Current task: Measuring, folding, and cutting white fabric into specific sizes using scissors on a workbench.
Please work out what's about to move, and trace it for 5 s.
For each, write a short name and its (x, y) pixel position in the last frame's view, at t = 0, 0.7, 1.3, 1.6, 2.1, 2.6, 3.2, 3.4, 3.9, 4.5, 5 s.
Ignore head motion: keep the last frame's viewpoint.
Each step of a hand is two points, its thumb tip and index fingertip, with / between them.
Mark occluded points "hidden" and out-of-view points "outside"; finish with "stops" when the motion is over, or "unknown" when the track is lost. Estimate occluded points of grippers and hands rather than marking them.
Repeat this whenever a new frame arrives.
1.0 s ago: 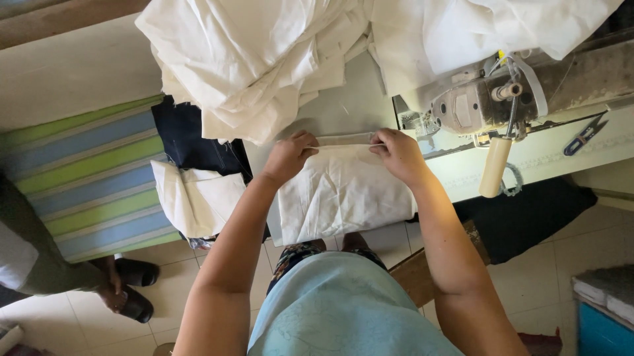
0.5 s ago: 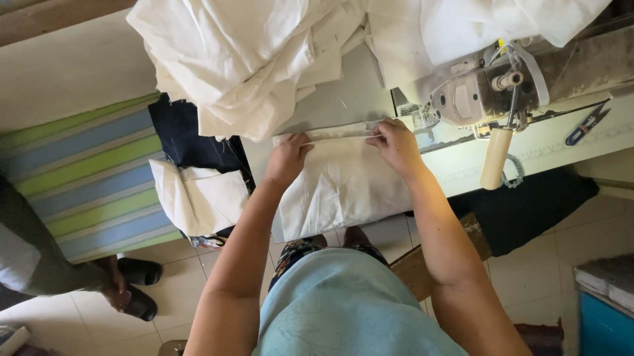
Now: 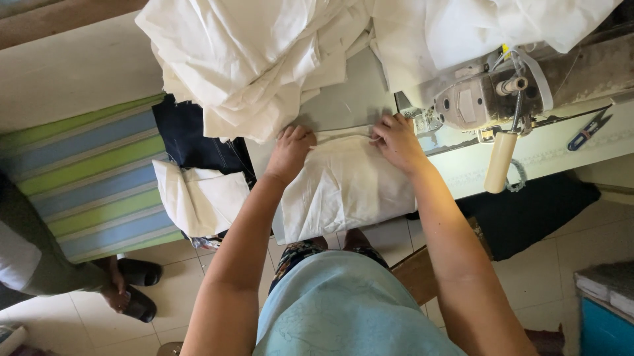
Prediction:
white fabric piece: (345, 184) (345, 185) (347, 187) (347, 188) (341, 203) (346, 302) (353, 202) (348, 179) (346, 175) (356, 205) (357, 192)
left hand: (313, 148)/(312, 146) (318, 144)/(322, 144) (324, 160)/(325, 150) (325, 160)/(318, 155) (291, 173)/(290, 162) (277, 280)/(293, 272) (261, 289)/(279, 286) (295, 263)/(306, 261) (291, 210)/(291, 205) (270, 290)/(274, 290) (299, 254)/(298, 244)
right hand: (373, 142)/(378, 140) (378, 153)/(379, 151) (381, 160)/(384, 158) (380, 161)/(390, 161) (418, 162)/(415, 163) (446, 289)/(433, 284) (483, 249)/(457, 244) (437, 240)/(417, 236) (413, 194)/(411, 192) (474, 255)/(465, 264) (428, 218)/(428, 213)

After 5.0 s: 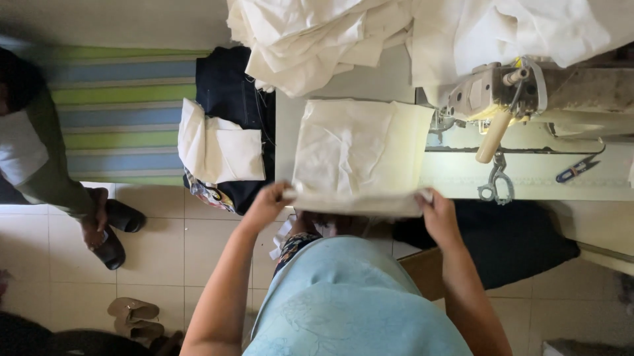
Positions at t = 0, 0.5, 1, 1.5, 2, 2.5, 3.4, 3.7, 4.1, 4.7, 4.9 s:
white fabric piece: (361, 158) (364, 143) (365, 140) (361, 141) (357, 148) (348, 155) (354, 135) (352, 139) (354, 137) (361, 135) (360, 127)
large metal scissors: (498, 172) (498, 172) (498, 172) (498, 172) (498, 172) (498, 172) (498, 172) (498, 172) (498, 172) (499, 159) (496, 168)
left hand: (293, 201)/(295, 192) (316, 131)/(307, 108) (312, 120)/(293, 95) (312, 121)/(297, 102) (359, 125)/(353, 106) (348, 140)/(344, 118) (331, 167)/(330, 143) (330, 169)/(330, 145) (316, 155)/(316, 134) (354, 151)/(356, 131) (370, 150)/(376, 128)
right hand: (417, 197)/(418, 194) (413, 152)/(413, 142) (414, 144)/(412, 134) (413, 159)/(413, 140) (389, 186)/(392, 166) (367, 116)/(356, 105) (382, 144)/(388, 140) (369, 143)/(384, 139) (376, 136)/(376, 120) (485, 178)/(491, 167) (493, 190)/(499, 181)

